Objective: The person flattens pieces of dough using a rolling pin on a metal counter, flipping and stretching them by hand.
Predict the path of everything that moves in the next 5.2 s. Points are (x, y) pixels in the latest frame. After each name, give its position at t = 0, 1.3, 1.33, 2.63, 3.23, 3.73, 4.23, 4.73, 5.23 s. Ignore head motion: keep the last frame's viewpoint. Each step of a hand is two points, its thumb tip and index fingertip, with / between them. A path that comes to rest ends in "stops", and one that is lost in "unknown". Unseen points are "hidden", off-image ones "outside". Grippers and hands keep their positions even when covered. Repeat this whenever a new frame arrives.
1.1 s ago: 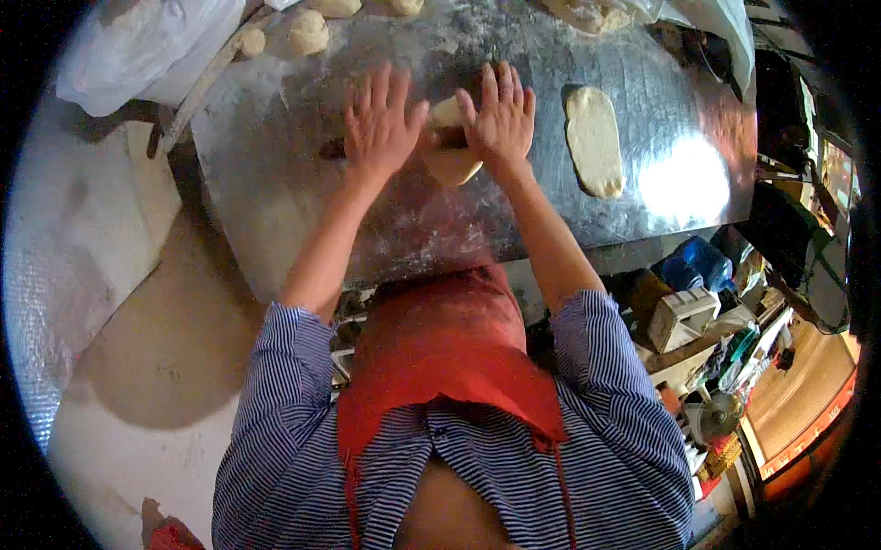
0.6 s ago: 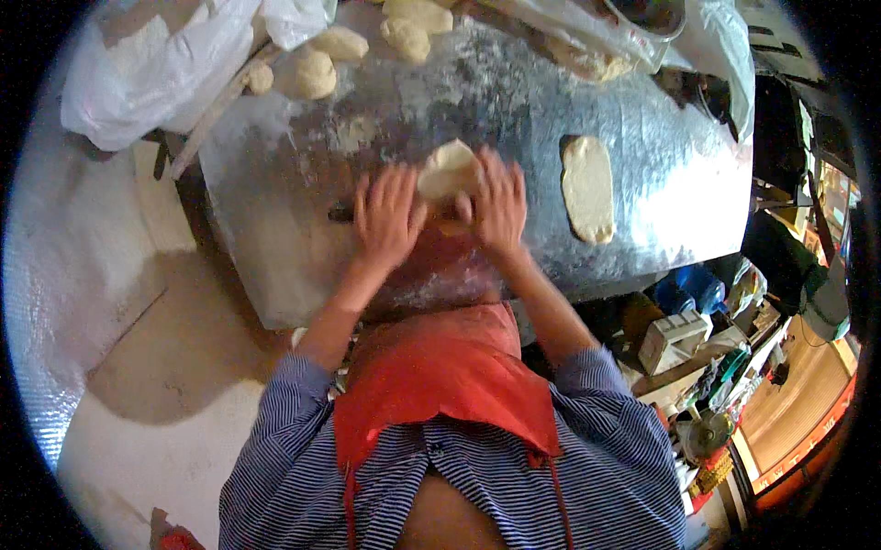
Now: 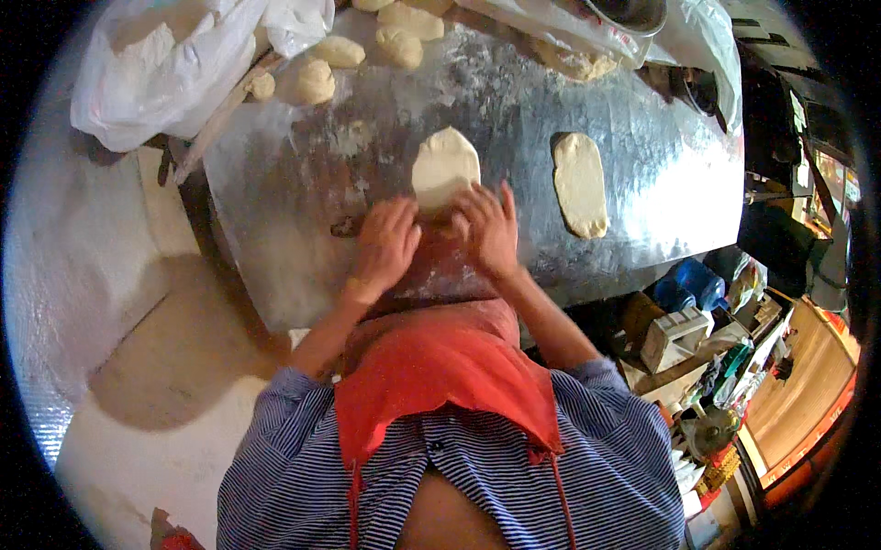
wooden rolling pin: (427, 224) (459, 112) (464, 109) (316, 214) (326, 212) (324, 222) (317, 217) stops
flat oval dough piece: (445, 175) (441, 181) (450, 182) (529, 190) stops
pale dough piece: (399, 47) (399, 47) (399, 47) (399, 47) (399, 47) (407, 41) (406, 43) (413, 114) (414, 218)
left hand: (416, 232)/(411, 202) (454, 127)/(445, 112) (464, 130)/(454, 113) (326, 221)/(305, 206) (331, 219)/(312, 202) (326, 231)/(305, 218) (321, 229)/(301, 215) stops
right hand: (452, 223)/(460, 196) (452, 246)/(448, 220) (462, 251)/(458, 226) unknown

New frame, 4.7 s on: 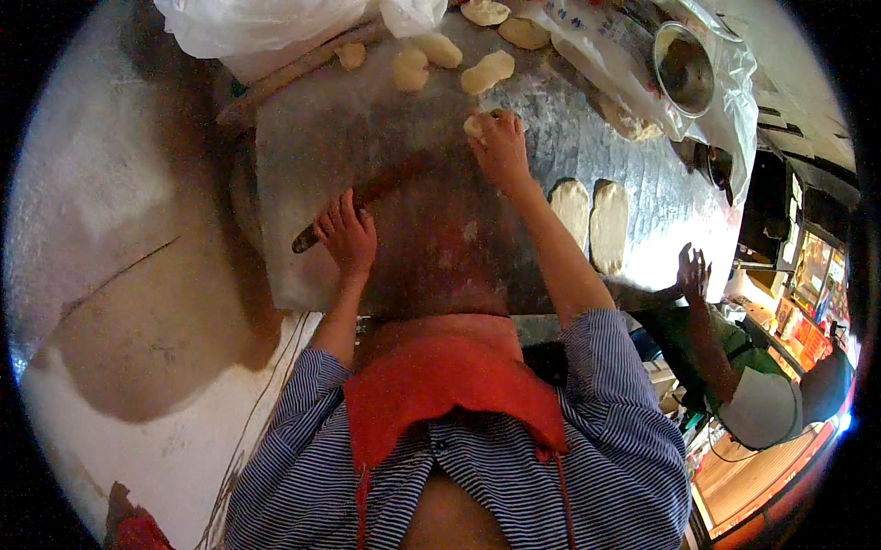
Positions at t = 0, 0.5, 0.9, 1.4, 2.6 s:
wooden rolling pin: (361, 201) (360, 200) (389, 209) (443, 229) (449, 196)
pale dough piece: (485, 126) (463, 223) (455, 224) (463, 219) (468, 200)
left hand: (362, 210)/(346, 190) (360, 205)/(348, 186) (393, 217)/(398, 193) (446, 218)/(445, 183) (447, 173)/(442, 147)
right hand: (475, 133)/(482, 104) (448, 202)/(460, 169) (446, 190)/(477, 154) (472, 216)/(496, 184) (494, 169)/(519, 146)

